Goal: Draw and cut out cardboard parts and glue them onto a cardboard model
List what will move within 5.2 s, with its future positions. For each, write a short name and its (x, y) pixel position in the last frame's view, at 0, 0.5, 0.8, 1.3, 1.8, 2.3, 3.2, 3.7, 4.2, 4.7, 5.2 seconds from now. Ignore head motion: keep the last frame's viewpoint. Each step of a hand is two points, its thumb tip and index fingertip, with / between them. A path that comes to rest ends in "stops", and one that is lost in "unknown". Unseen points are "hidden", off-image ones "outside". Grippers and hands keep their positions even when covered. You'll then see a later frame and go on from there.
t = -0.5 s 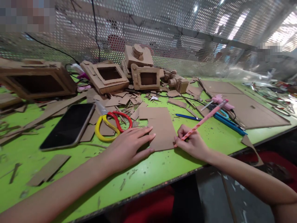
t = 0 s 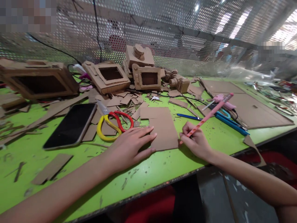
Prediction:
pink pencil: (206, 118) (206, 120) (205, 123) (201, 114) (198, 115) (201, 117) (200, 115) (201, 114) (201, 118) (203, 118) (194, 116)
right hand: (180, 135)/(187, 138) (178, 137)/(185, 139) (179, 137)/(185, 139) (179, 124)/(187, 126) (178, 127)/(185, 127) (177, 133)/(186, 132) (177, 125)/(185, 127) (176, 125)/(185, 127) (174, 127)/(181, 128) (175, 126)/(181, 127) (165, 124)/(176, 124)

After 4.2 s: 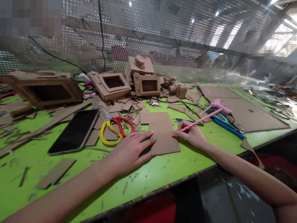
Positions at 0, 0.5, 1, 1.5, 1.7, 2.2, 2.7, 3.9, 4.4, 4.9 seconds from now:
pink pencil: (198, 122) (200, 123) (191, 121) (191, 128) (190, 128) (188, 129) (187, 128) (190, 127) (186, 122) (184, 122)
right hand: (172, 132)/(180, 132) (173, 130)/(180, 131) (164, 128)/(174, 128) (162, 138)/(173, 138) (162, 141)/(173, 139) (163, 144)/(174, 141) (164, 146)/(175, 141) (161, 136)/(173, 136) (164, 129)/(175, 131) (164, 127)/(175, 130)

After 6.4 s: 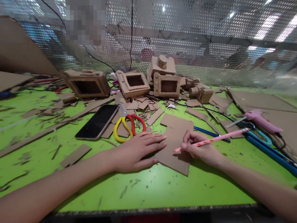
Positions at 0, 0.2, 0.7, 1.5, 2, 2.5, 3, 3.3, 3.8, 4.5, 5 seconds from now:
pink pencil: (211, 141) (218, 147) (218, 144) (216, 151) (215, 153) (212, 152) (217, 132) (210, 125) (208, 125) (207, 129) (241, 141)
right hand: (178, 145)/(186, 147) (183, 135)/(187, 139) (181, 140)/(192, 143) (179, 145)/(190, 150) (178, 147)/(190, 152) (177, 151)/(189, 154) (183, 135)/(188, 136) (182, 139)/(195, 139) (187, 142)/(195, 140) (187, 149)/(196, 146) (191, 139)/(200, 143)

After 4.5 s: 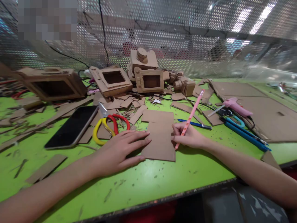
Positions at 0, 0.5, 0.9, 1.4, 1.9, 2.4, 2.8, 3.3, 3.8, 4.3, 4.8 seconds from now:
pink pencil: (189, 120) (216, 127) (223, 145) (225, 153) (225, 160) (225, 153) (216, 131) (190, 123) (197, 131) (199, 137) (198, 138)
right hand: (172, 141)/(180, 136) (173, 131)/(182, 133) (176, 143)/(187, 149) (176, 148)/(188, 154) (176, 152)/(186, 159) (174, 153)/(185, 158) (181, 122)/(188, 130) (156, 129)/(170, 131) (159, 135)/(170, 139) (159, 139)/(169, 143) (160, 139)/(169, 143)

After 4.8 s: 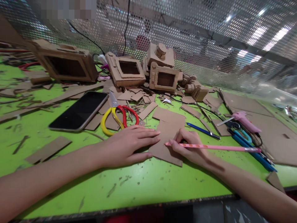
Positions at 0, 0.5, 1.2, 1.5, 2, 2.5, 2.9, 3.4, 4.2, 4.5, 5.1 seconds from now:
pink pencil: (212, 147) (214, 148) (219, 131) (206, 124) (204, 124) (202, 122) (213, 127) (205, 145) (223, 140) (223, 148) (222, 153)
left hand: (152, 156)/(161, 140) (151, 156)/(161, 140) (151, 155)/(161, 141) (151, 155)/(160, 140) (150, 155)/(160, 140) (150, 155)/(160, 140) (151, 155)/(159, 140) (150, 178)/(165, 162) (153, 164)/(165, 147) stops
right hand: (169, 141)/(178, 146) (172, 138)/(180, 145) (180, 134)/(189, 137) (179, 134)/(188, 134) (180, 134)/(188, 134) (180, 135)/(189, 134) (182, 123)/(188, 129) (181, 127)/(177, 126) (184, 127)/(194, 135) (184, 131)/(192, 139) (181, 135)/(188, 142)

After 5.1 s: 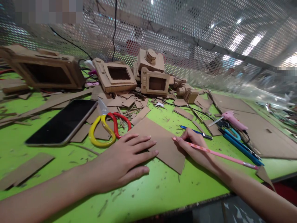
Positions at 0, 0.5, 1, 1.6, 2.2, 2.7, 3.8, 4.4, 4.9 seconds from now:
pink pencil: (214, 153) (213, 151) (212, 150) (210, 147) (205, 146) (206, 151) (212, 141) (211, 138) (215, 141)
left hand: (148, 170)/(160, 153) (147, 169)/(159, 153) (148, 169)/(159, 153) (147, 170)/(159, 153) (146, 171)/(159, 154) (144, 158)/(148, 147) (144, 157)/(150, 144) (144, 157)/(150, 144) (145, 164)/(149, 144)
right hand: (175, 138)/(182, 144) (173, 139)/(182, 145) (172, 141)/(182, 145) (173, 142)/(183, 146) (183, 126)/(182, 129) (179, 135)/(175, 136) (173, 143)/(183, 147) (174, 143)/(185, 148) (173, 147)/(186, 149)

